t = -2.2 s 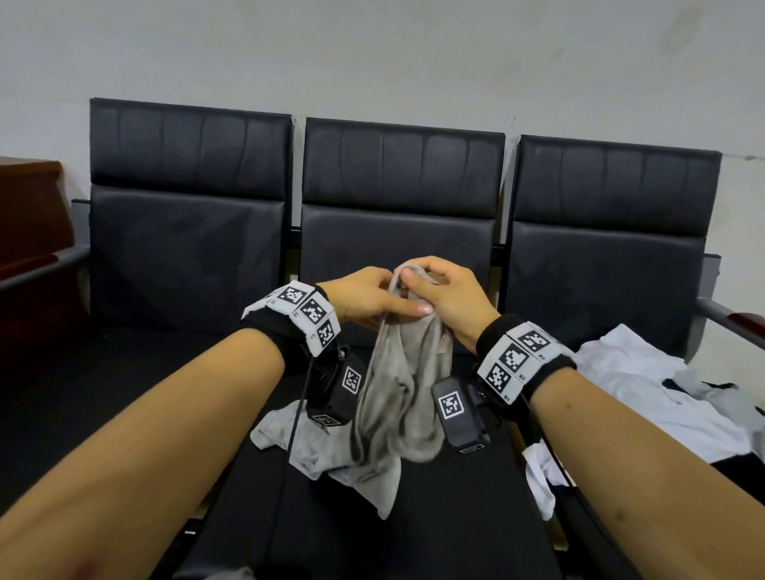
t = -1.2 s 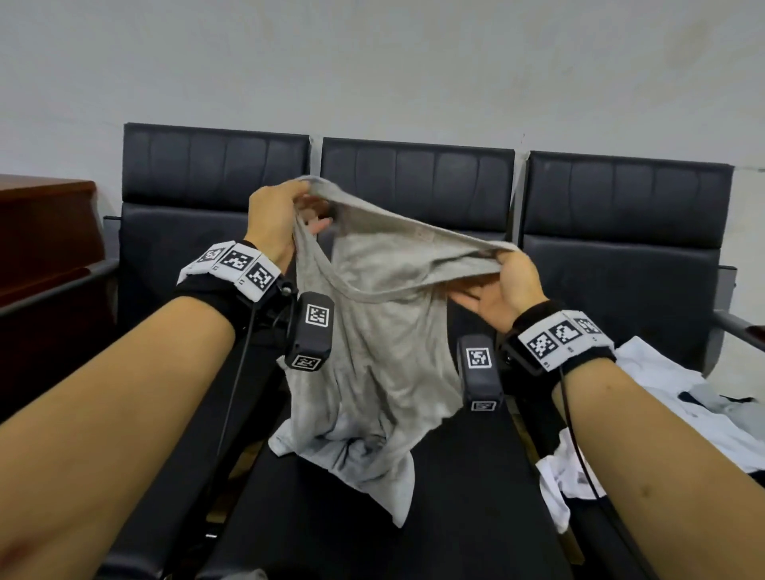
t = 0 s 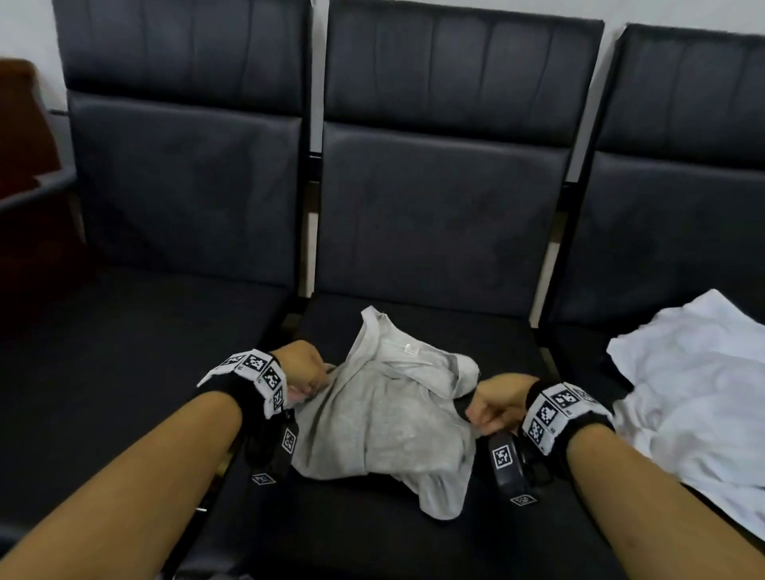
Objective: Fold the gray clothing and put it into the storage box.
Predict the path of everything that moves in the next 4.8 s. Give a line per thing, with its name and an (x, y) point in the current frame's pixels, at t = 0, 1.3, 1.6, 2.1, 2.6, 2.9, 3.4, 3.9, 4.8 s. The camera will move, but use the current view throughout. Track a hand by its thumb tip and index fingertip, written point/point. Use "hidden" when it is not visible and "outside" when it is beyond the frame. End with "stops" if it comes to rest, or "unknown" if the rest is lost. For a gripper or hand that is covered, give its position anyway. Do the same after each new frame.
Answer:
gray tank top: (385, 419) (432, 374) (426, 365) (408, 372) (395, 346) (409, 258) (467, 258) (426, 316) (421, 453)
left hand: (326, 386)/(321, 386) (317, 264)/(314, 274) (352, 227)/(336, 241) (236, 323)/(241, 312) (214, 209)/(222, 197) (171, 91)/(171, 64) (178, 42)/(143, 51) (248, 166)/(240, 148) (267, 528)/(260, 513)
right hand: (475, 423)/(474, 421) (589, 306)/(586, 307) (580, 280)/(579, 284) (578, 272)/(570, 282) (586, 317)/(559, 304) (635, 232)/(688, 141) outside (653, 235)/(700, 147) (590, 527)/(598, 510)

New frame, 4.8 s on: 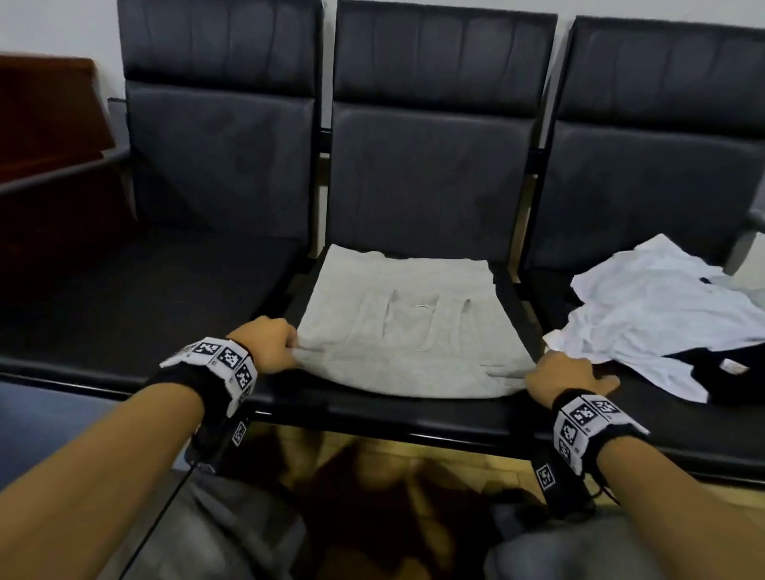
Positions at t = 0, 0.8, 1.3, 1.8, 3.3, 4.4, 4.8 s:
gray tank top: (409, 325) (410, 342) (411, 346) (423, 303) (405, 331) stops
left hand: (297, 366)/(291, 363) (354, 280)/(345, 281) (386, 286)/(374, 275) (395, 207)/(362, 191) (378, 265)/(361, 265) (385, 270)/(370, 250) (389, 264)/(366, 243)
right hand: (536, 379)/(544, 373) (463, 295)/(479, 307) (454, 275)/(458, 277) (513, 192)/(502, 203) (431, 267)/(450, 269) (431, 274)/(451, 258) (430, 267)/(460, 253)

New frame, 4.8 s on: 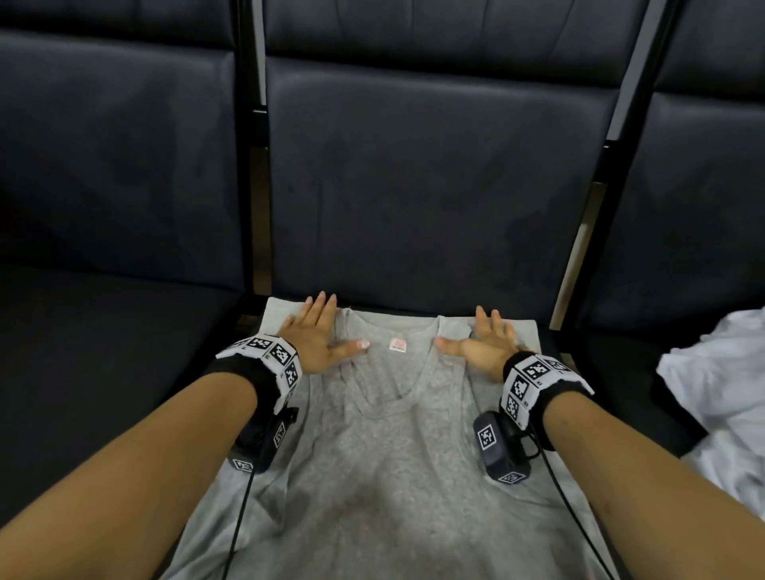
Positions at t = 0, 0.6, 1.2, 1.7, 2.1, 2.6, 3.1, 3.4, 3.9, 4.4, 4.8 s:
gray tank top: (392, 454) (390, 486) (395, 493) (393, 493) (392, 501) (391, 497) (387, 504) (392, 521) (394, 519) (390, 524) (387, 537)
left hand: (366, 345)/(333, 297) (257, 424)/(245, 433) (248, 537)/(228, 496) (180, 503)/(183, 515) (186, 521)/(166, 562) (202, 513)/(187, 531) (200, 554)/(166, 520) outside (165, 575)/(186, 551) (194, 551)/(207, 530) outside
right hand: (434, 341)/(480, 308) (526, 458)/(525, 465) (583, 568)/(567, 527) (624, 550)/(614, 547) outside/(642, 555) (614, 554)/(613, 548) (601, 570)/(631, 536) outside outside/(578, 574) outside/(609, 573) outside

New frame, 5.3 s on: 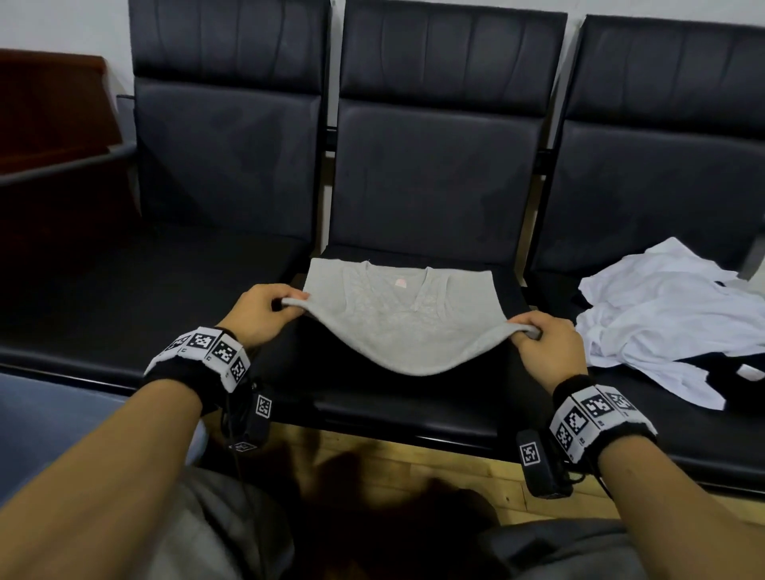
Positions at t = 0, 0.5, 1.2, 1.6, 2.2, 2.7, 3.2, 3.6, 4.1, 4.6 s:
gray tank top: (404, 315) (403, 344) (396, 332) (397, 336) (391, 330) (392, 326) (389, 331) (390, 330) (393, 330) (387, 321)
left hand: (305, 307)/(311, 298) (267, 304)/(262, 311) (307, 273)/(300, 287) (310, 286)/(301, 295) (353, 289)/(341, 284) (387, 343)/(375, 311) (332, 294)/(312, 281) (323, 312)/(293, 312) (298, 305)/(290, 319) (311, 260)/(314, 280)
right hand: (518, 333)/(506, 325) (555, 337)/(568, 349) (493, 302)/(495, 306) (484, 304)/(492, 316) (426, 274)/(435, 274) (381, 329)/(396, 307) (415, 304)/(430, 297) (398, 322)/(390, 325) (385, 332)/(385, 318) (365, 302)/(360, 310)

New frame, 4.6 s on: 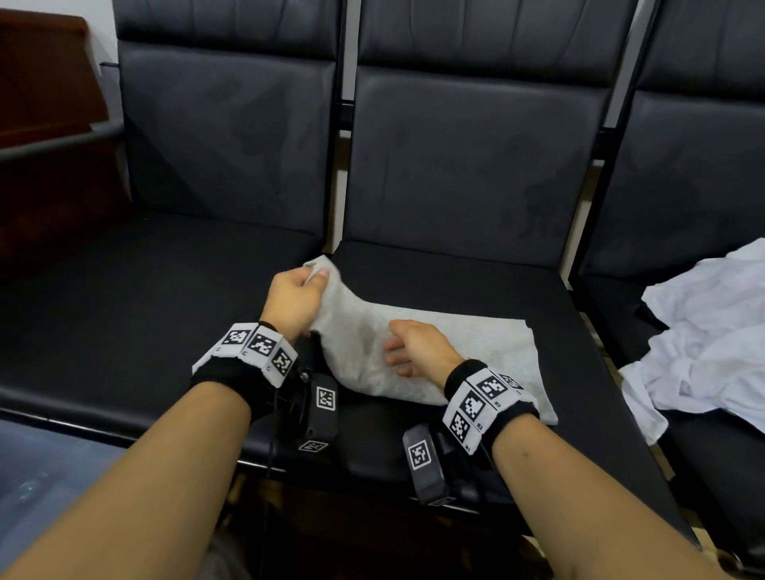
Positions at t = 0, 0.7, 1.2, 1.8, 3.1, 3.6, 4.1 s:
gray tank top: (418, 349) (449, 344) (464, 361) (470, 361) (464, 362) stops
left hand: (324, 270)/(327, 297) (414, 296)/(432, 297) (433, 340)/(407, 357) (428, 377)/(415, 331) (462, 377)/(452, 340) (455, 361)/(436, 318) (435, 350)/(399, 342)
right hand: (390, 322)/(383, 332) (483, 284)/(460, 298) (499, 342)/(501, 346) (508, 333)/(509, 338) (466, 367)/(479, 340) (493, 345)/(511, 319) (493, 364)/(524, 367)

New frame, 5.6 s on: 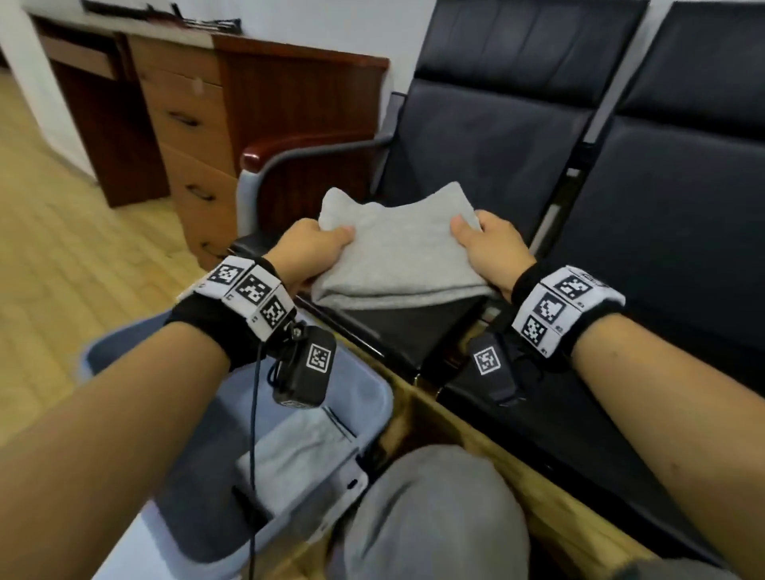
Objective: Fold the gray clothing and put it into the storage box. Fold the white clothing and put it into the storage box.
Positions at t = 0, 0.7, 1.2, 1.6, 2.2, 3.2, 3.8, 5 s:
gray tank top: (400, 251) (268, 404) (297, 455) (296, 464) (296, 457) (368, 452) hidden hidden
left hand: (354, 224)/(344, 245) (242, 425)/(237, 423) (277, 478)/(266, 482) (268, 459)/(219, 472) (297, 450)/(252, 460) (628, 214)/(625, 226) outside outside
right hand: (453, 215)/(449, 231) (298, 368)/(302, 369) (329, 422)/(333, 421) unknown

